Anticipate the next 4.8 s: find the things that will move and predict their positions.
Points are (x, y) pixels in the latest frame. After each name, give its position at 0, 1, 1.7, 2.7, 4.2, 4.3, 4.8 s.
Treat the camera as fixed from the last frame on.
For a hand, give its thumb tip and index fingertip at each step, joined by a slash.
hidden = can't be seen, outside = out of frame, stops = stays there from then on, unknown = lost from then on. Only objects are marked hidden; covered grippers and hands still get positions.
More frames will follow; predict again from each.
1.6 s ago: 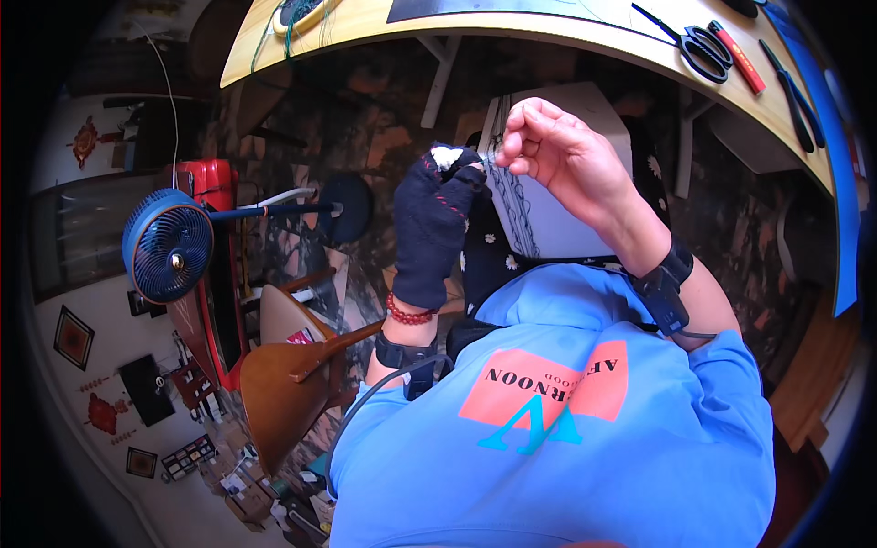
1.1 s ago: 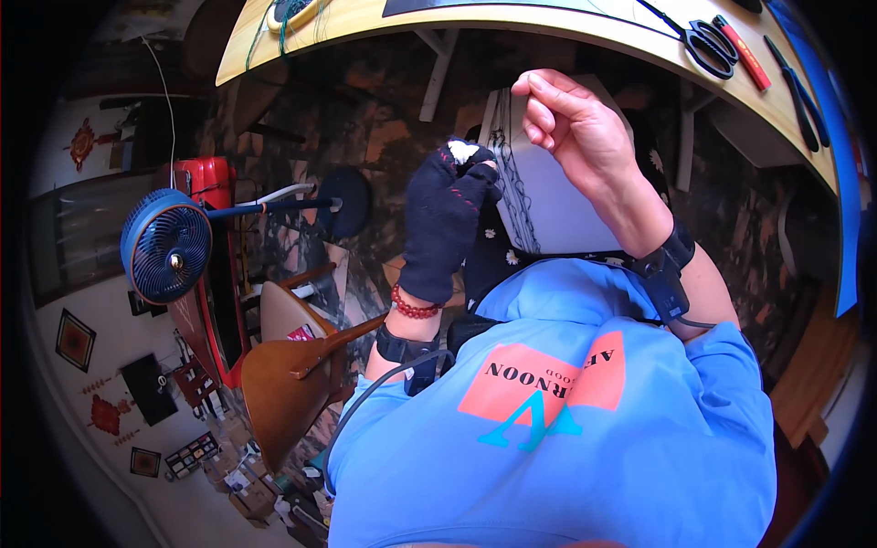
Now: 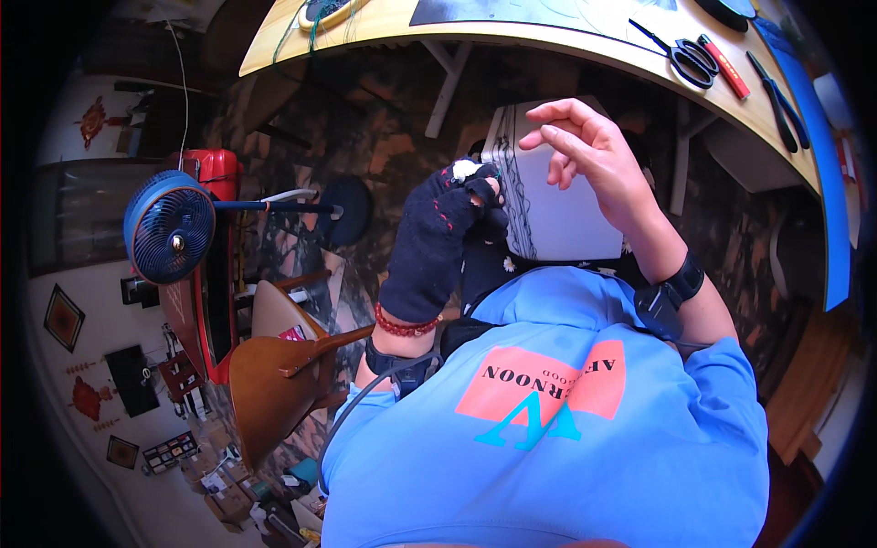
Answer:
black and blue pliers: (776, 96) (774, 90) (814, 107) (530, 178) (541, 168) (541, 169) (558, 156)
small green threaded craft piece: (499, 179) (498, 207) (434, 116) (460, 162) (483, 148) (484, 149) (500, 133)
left hand: (488, 180)/(494, 188) (491, 216)/(490, 204) (415, 113)/(434, 128) (447, 179)/(458, 176) (475, 170)/(459, 144) (482, 171)/(463, 140) (498, 162)/(499, 133)
right hand: (548, 125)/(535, 119) (763, 81)/(779, 85) (811, 112)/(795, 109) (531, 203)/(541, 190) (527, 194)/(549, 191) (529, 194)/(550, 190) (544, 177)/(566, 180)

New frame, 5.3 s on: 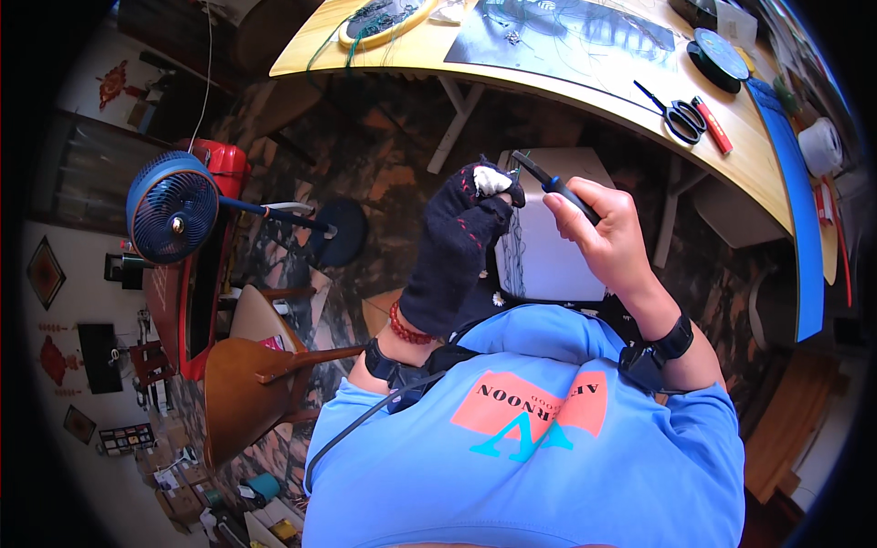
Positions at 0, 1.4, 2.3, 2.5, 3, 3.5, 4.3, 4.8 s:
black and blue pliers: (558, 188) (557, 193) (547, 196) (562, 172) (521, 142) (514, 145) (510, 151) (504, 156)
small green threaded craft piece: (515, 175) (508, 174) (505, 180) (497, 181) (504, 186) (480, 193) (479, 193) (486, 197)
left hand: (508, 203)/(512, 193) (494, 178)/(502, 185) (495, 189)/(500, 187) (489, 189)/(494, 187) (492, 202)/(488, 191) (470, 207)/(464, 195) (471, 208)/(472, 204) (480, 208)/(479, 211)
right hand: (549, 202)/(564, 221) (546, 208)/(557, 226) (539, 210)/(546, 225) (552, 196)/(552, 198) (518, 175)/(493, 173) (494, 200)/(490, 190) (496, 200)/(495, 191) (501, 202)/(507, 195)

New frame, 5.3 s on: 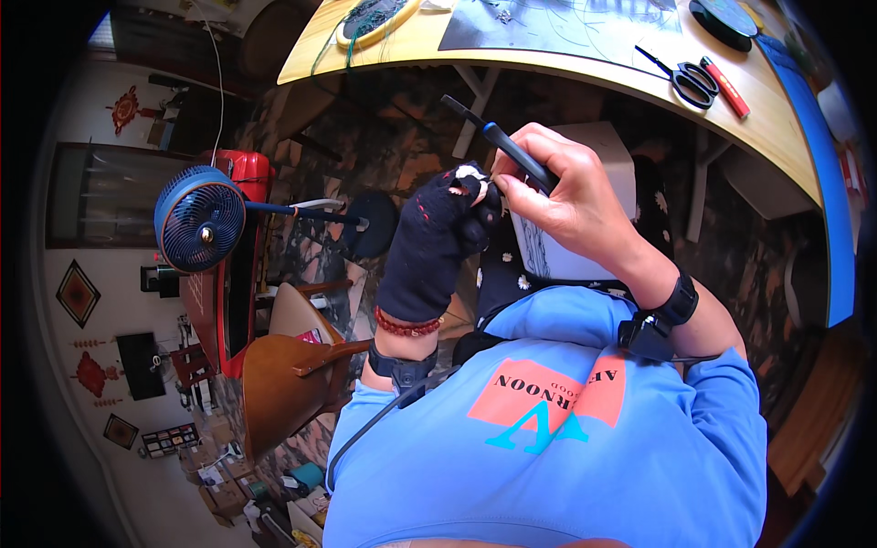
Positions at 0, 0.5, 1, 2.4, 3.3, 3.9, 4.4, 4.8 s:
black and blue pliers: (500, 140) (511, 139) (508, 145) (530, 147) (531, 185) (527, 186) (536, 194) (542, 186)
small green threaded craft piece: (489, 179) (499, 178) (499, 180) (475, 186) (470, 183) (478, 182) (479, 180) (485, 174)
left hand: (467, 181)/(483, 190) (498, 195)/(486, 174) (496, 196)/(490, 177) (473, 194)/(468, 183) (462, 193)/(461, 183) (466, 196)/(462, 184) (473, 196)/(468, 189) (478, 192)/(474, 189)
right hand: (505, 182)/(515, 176) (508, 175)/(520, 179) (512, 183)/(519, 181) (528, 175)/(527, 175) (538, 213)/(536, 198) (534, 211)/(544, 197) (528, 219)/(553, 210) (532, 207)/(547, 205)

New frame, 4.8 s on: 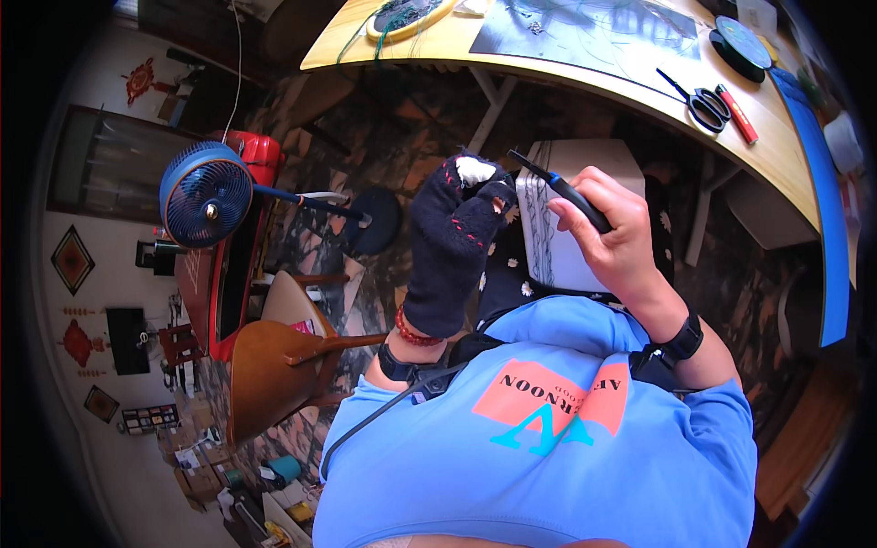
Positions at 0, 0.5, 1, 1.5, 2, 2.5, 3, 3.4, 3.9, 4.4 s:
black and blue pliers: (563, 189) (588, 195) (783, 129) stops
black scissors: (695, 103) (695, 103) (695, 103) (695, 103) (696, 101) (671, 150) (604, 213) (603, 211) (608, 211) (616, 214)
small green threaded craft piece: (508, 173) (529, 190) (568, 193) (553, 178) (551, 175) (545, 175) (559, 180) (559, 181) (572, 180) (578, 178)
left hand: (500, 189)/(496, 185) (523, 203)/(534, 191) (562, 194)/(567, 199) (545, 176)/(557, 193) (536, 170)/(551, 190) (534, 177)/(549, 181) (539, 184)/(553, 195) (540, 181)/(553, 192) (565, 197)/(558, 185) (571, 193)/(564, 165)
right hand: (550, 210)/(564, 209) (578, 216)/(596, 211) (781, 142)/(790, 144) (746, 103)/(753, 92) (717, 112)/(712, 93) (682, 191)/(671, 141) (609, 234)/(602, 202) (615, 228)/(601, 204) (617, 227)/(606, 204) (617, 227)/(609, 205)

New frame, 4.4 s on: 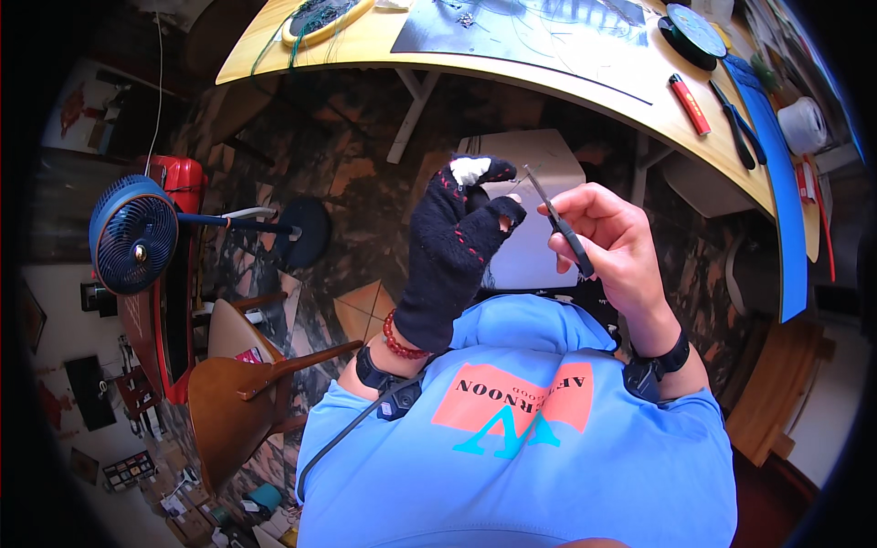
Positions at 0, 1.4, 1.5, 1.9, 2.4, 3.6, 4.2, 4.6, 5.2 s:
black scissors: (560, 223) (563, 232) (566, 238) (558, 232) (561, 227) (585, 210) (648, 97) stops
small green threaded craft piece: (517, 186) (515, 189) (516, 189) (522, 191) (522, 190) (523, 191) (509, 209) (485, 198) (473, 184)
left hand: (510, 204)/(500, 174) (504, 198)/(507, 194) (506, 200)/(511, 193) (509, 203)/(513, 194) (513, 204)/(515, 197) (516, 203)/(517, 198) (505, 217)/(501, 201) (480, 209)/(474, 200) (466, 193)/(465, 192)
right hand: (562, 235)/(551, 212) (564, 244)/(557, 227) (554, 253)/(556, 229) (555, 244)/(550, 223) (562, 238)/(553, 220) (584, 219)/(582, 197) (658, 98)/(668, 92) (677, 92)/(688, 88) (699, 100)/(683, 89)

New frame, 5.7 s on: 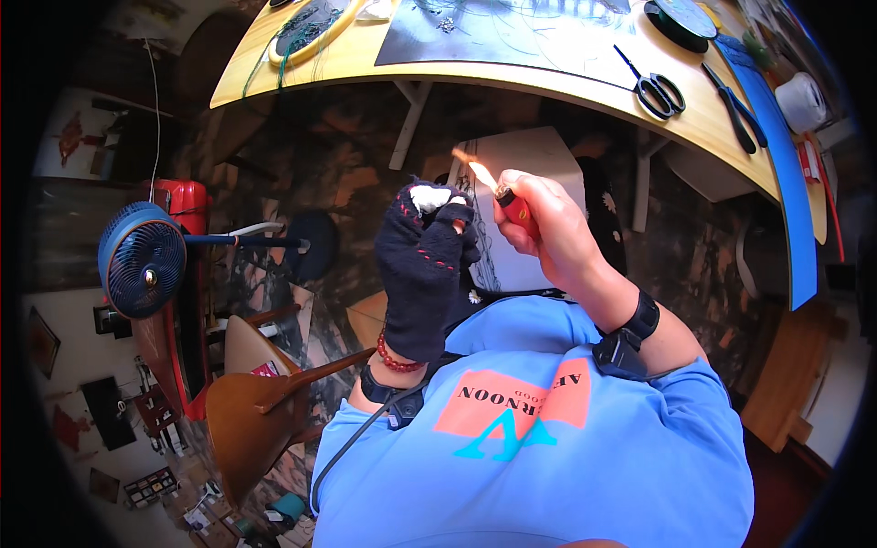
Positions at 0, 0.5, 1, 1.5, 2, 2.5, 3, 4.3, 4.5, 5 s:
red lighter: (518, 214) (516, 214) (514, 217) (535, 197) (618, 114) (683, 98) stops
white plastic box wound with thread: (518, 208) (518, 208) (518, 208) (518, 208) (518, 208) (518, 208) (521, 209) (504, 195) stops
small green threaded craft piece: (465, 196) (475, 195) (478, 197) (477, 197) (464, 205) (424, 201) (491, 288) (493, 173) (492, 179) (499, 181)
left hand: (460, 206)/(460, 209) (469, 208)/(467, 207) (471, 208)/(470, 205) (474, 208)/(470, 205) (458, 213)/(455, 206) (422, 210)/(419, 201) (485, 296)/(484, 287) (490, 184)/(492, 182) (490, 189)/(491, 187) (494, 191)/(492, 191)
right hand: (507, 179)/(503, 210) (508, 182)/(496, 210) (506, 174)/(494, 208) (536, 151)/(516, 199) (607, 123)/(603, 104) (684, 84)/(699, 71) (559, 262)/(563, 245) (511, 175)/(502, 167) (506, 180)/(501, 174) (506, 184)/(511, 183)

